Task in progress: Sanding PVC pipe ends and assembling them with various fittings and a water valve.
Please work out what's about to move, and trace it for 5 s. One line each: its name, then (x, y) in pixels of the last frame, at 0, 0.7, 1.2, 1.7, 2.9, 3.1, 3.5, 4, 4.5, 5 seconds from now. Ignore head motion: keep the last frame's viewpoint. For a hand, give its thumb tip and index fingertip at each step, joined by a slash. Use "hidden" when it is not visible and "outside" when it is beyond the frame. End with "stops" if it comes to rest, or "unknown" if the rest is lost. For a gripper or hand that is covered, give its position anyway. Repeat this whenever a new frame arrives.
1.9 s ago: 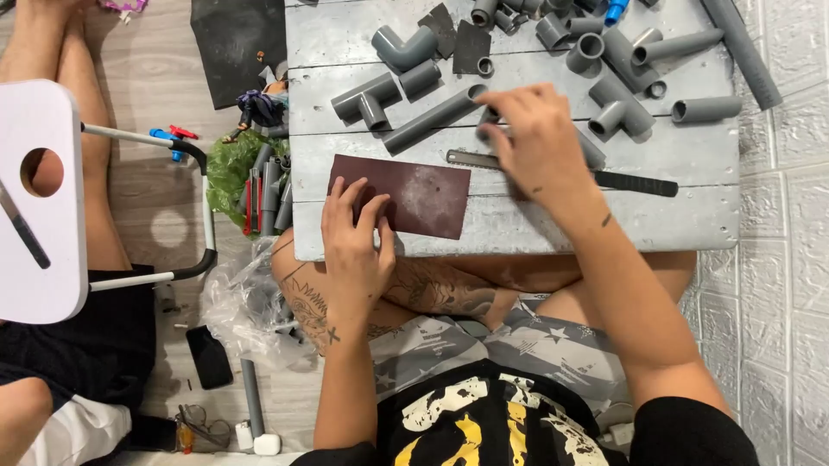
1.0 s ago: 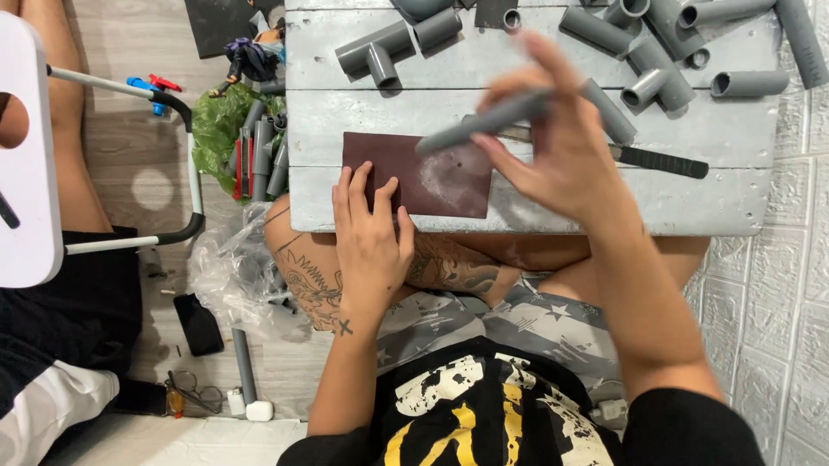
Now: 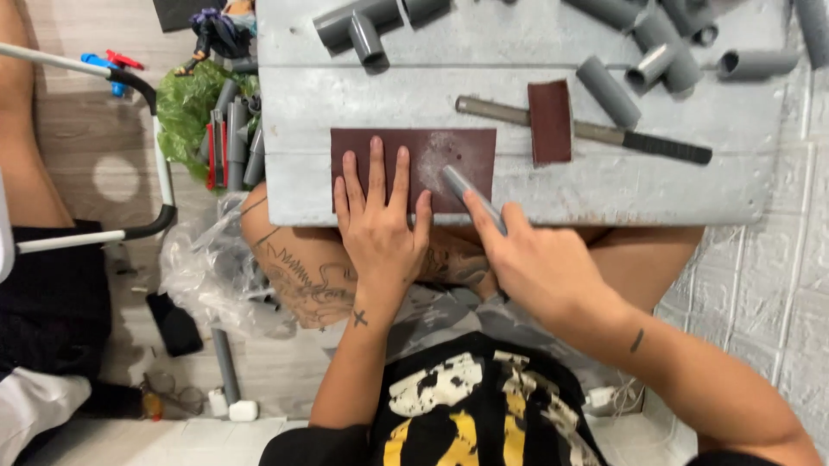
grey PVC pipe with angled cut end: (479, 203) (469, 196) (461, 177) (461, 183) (503, 272) (512, 279) (512, 265) (524, 256) (550, 299) (611, 407)
left hand: (427, 190)/(406, 148) (429, 191)/(405, 149) (426, 190)/(406, 146) (427, 190)/(405, 147) (471, 226)/(482, 210) (478, 227)/(483, 218) (430, 193)/(441, 192) (367, 166)/(372, 164) (353, 192)/(361, 207) (355, 205)/(367, 216)
right hand: (506, 239)/(466, 188) (495, 238)/(470, 177) (483, 221)/(460, 161) (482, 227)/(462, 167) (511, 283)/(493, 235) (518, 283)/(498, 238) (531, 277)/(506, 239) (542, 264)/(515, 224) (570, 314)/(520, 245) (635, 431)/(566, 329)

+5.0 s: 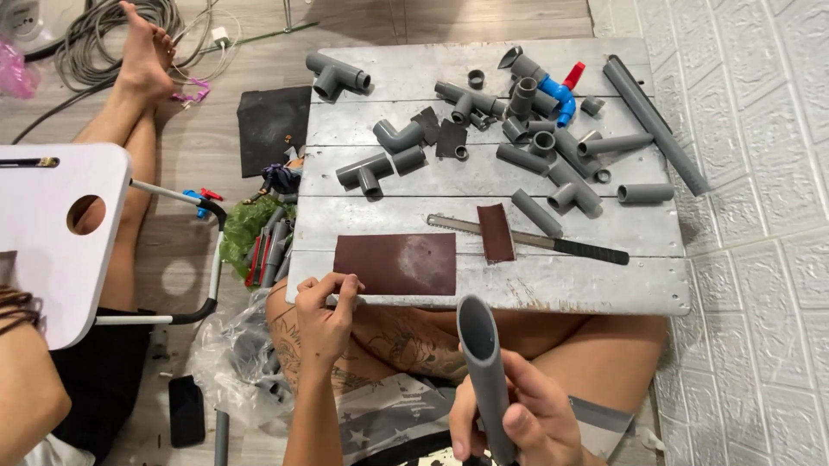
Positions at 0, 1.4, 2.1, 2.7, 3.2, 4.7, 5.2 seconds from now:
grey PVC pipe with angled cut end: (487, 378) (488, 343) (435, 288) (408, 238) (428, 230) (421, 228) (421, 228)
left hand: (355, 280)/(364, 291) (398, 250)/(408, 247) (447, 291)/(459, 290) (414, 249)/(412, 229) (412, 221)/(420, 256) (192, 252)/(254, 238) (374, 237)/(407, 189)
right hand: (513, 412)/(471, 341) (510, 345)/(478, 321) (541, 312)/(516, 364) (653, 314)/(599, 298) (689, 393)/(640, 447) (781, 357)/(721, 339) (424, 360)/(420, 262)

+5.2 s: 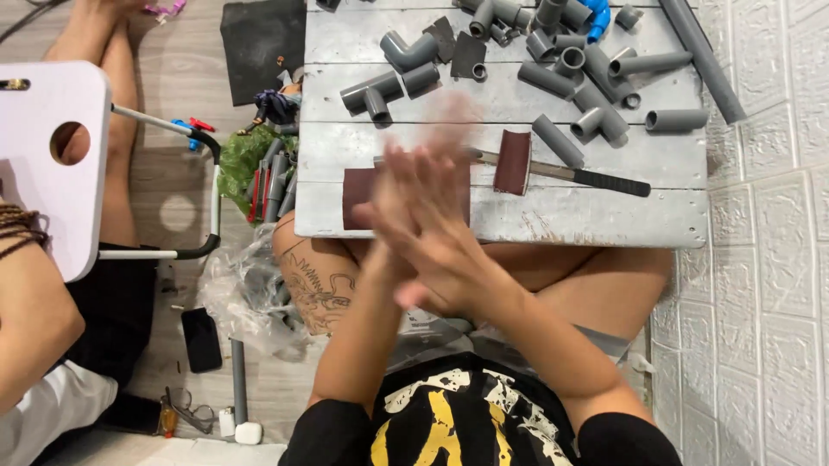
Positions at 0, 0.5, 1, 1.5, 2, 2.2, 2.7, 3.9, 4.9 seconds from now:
grey PVC elbow fitting: (408, 54) (408, 54) (408, 54) (408, 54) (409, 46) (407, 40) (446, 31) (456, 26) (423, 34)
short grey PVC pipe: (575, 16) (575, 16) (575, 16) (575, 16) outside outside (523, 10) (534, 14) (462, 37)
left hand: (368, 150)/(403, 95) (412, 49)/(506, 12) (489, 189)/(483, 200) (388, 32)/(389, 18) (409, 59)/(398, 49) (407, 57)/(402, 36) (453, 55)/(452, 3) (473, 53)/(469, 7) (459, 6)/(443, 30)
right hand: (427, 275)/(420, 171) (432, 193)/(422, 148) (776, 21)/outside (587, 29)/(584, 16) (569, 6)/outside outside (523, 30)/(526, 12) (508, 56)/(548, 19) (454, 73)/(462, 17)

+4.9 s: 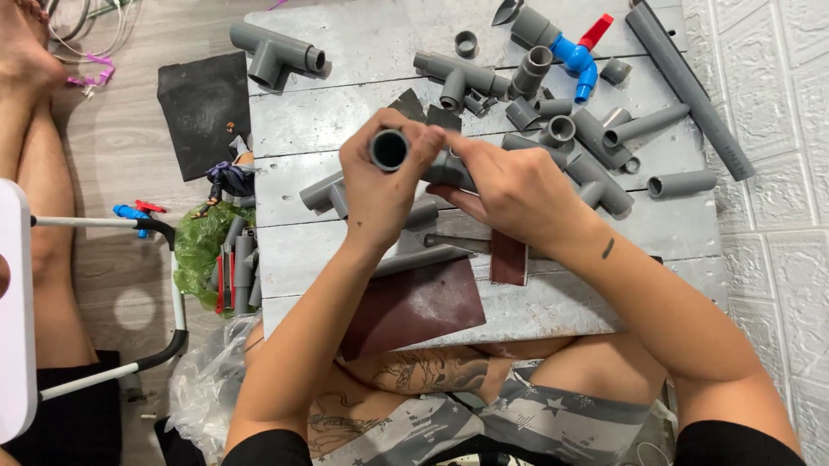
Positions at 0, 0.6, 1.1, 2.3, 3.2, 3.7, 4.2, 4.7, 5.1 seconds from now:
grey PVC elbow fitting: (399, 153) (344, 121) (344, 119) (432, 153) (352, 82) (378, 105) stops
short grey PVC pipe: (449, 171) (420, 116) (416, 121) hidden hidden (341, 101) (322, 100) stops
blue water valve with red handle and grey adapter: (571, 53) (571, 53) hidden (544, 143) (533, 145) (518, 145) (514, 152) (523, 146) (521, 145)
grey PVC tee fitting: (326, 194) (326, 194) (326, 194) (326, 194) (326, 194) (326, 194) (374, 164) (425, 174) (427, 170)
left hand: (440, 129)/(423, 152) (374, 121)/(351, 102) (373, 105)/(351, 97) (463, 177)/(458, 130) (335, 104)/(366, 43) (359, 115)/(367, 78) (376, 173)/(362, 164) (436, 179)/(435, 147) (436, 177)/(444, 142)
right hand: (440, 182)/(443, 126) (541, 59)/(537, 17) outside (502, 160)/(491, 105) (492, 171)/(479, 124) (486, 161)/(469, 130) (493, 172)/(476, 138) (499, 162)/(485, 136) (493, 169)/(485, 137)

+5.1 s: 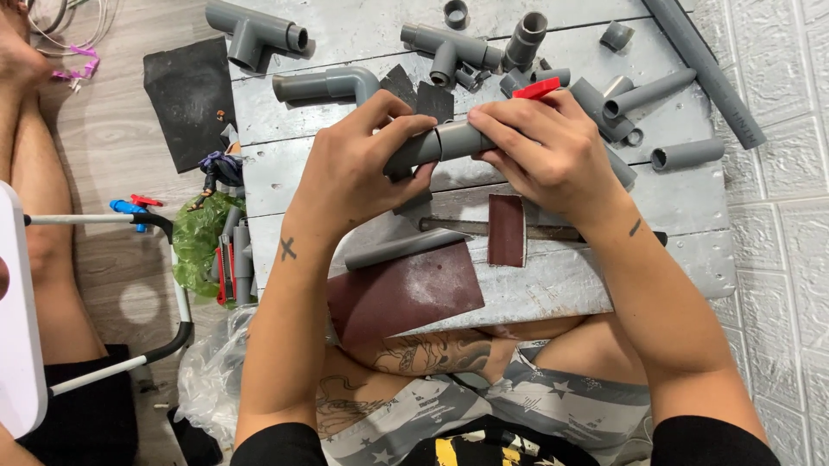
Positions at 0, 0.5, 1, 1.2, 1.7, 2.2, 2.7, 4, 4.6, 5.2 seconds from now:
short grey PVC pipe: (301, 88) (301, 88) (301, 88) (301, 88) (301, 88) (301, 88) (301, 88) (301, 88) (301, 88) (321, 92)
blue water valve with red handle and grey adapter: (512, 123) (516, 127) (530, 143) (632, 44) (718, 37) (755, 33) (728, 38) (546, 104) (554, 94) (574, 67)
slim grey PVC tee fitting: (602, 111) (602, 111) (602, 111) (602, 111) (602, 111) (596, 108) (577, 96) (397, 99) (302, 151) hidden
left hand: (424, 160)/(428, 124) (431, 170)/(434, 129) (447, 168)/(451, 132) (434, 160)/(437, 126) (424, 154)/(428, 135) (549, 90)/(570, 76) (539, 102)/(541, 84) (376, 130)/(377, 89) (287, 111)/(276, 86) (353, 101)/(325, 79)
right hand: (483, 149)/(472, 116) (477, 152)/(487, 150) (521, 185)/(509, 134) (603, 52)/(624, 19) outside outside (786, 3)/outside (512, 138)/(539, 85) (514, 120)/(552, 79) (551, 74)/(589, 57)

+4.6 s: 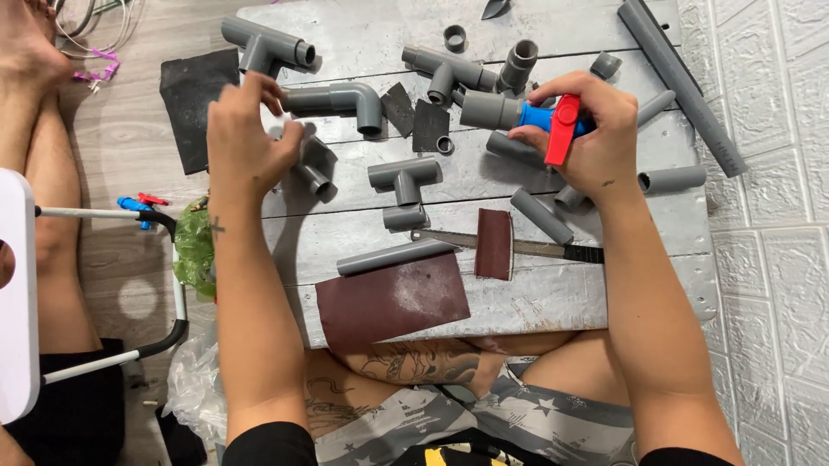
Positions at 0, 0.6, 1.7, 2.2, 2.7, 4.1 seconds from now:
grey PVC elbow fitting: (359, 102) (368, 106) (327, 36) stops
short grey PVC pipe: (306, 100) (324, 107) (327, 110) (376, 142) (356, 151) hidden
blue water valve with red handle and grey adapter: (538, 118) (557, 93) (532, 111) (489, 148) (493, 132) (542, 131)
slim grey PVC tee fitting: (301, 160) hidden hidden (284, 175) stops
large grey PVC tee fitting with insert: (266, 44) (266, 44) (266, 44) (266, 44) (264, 47) (395, 131)
left hand: (290, 124)/(281, 100) (354, 117)/(329, 96) (340, 121)/(323, 93) (385, 159)/(386, 122) (268, 69)/outside (423, 161)/(391, 119)
right hand: (501, 140)/(536, 104) (535, 99)/(570, 85) (500, 126)/(536, 96) (470, 163)/(475, 135) (464, 152)/(497, 117) (504, 149)/(542, 122)

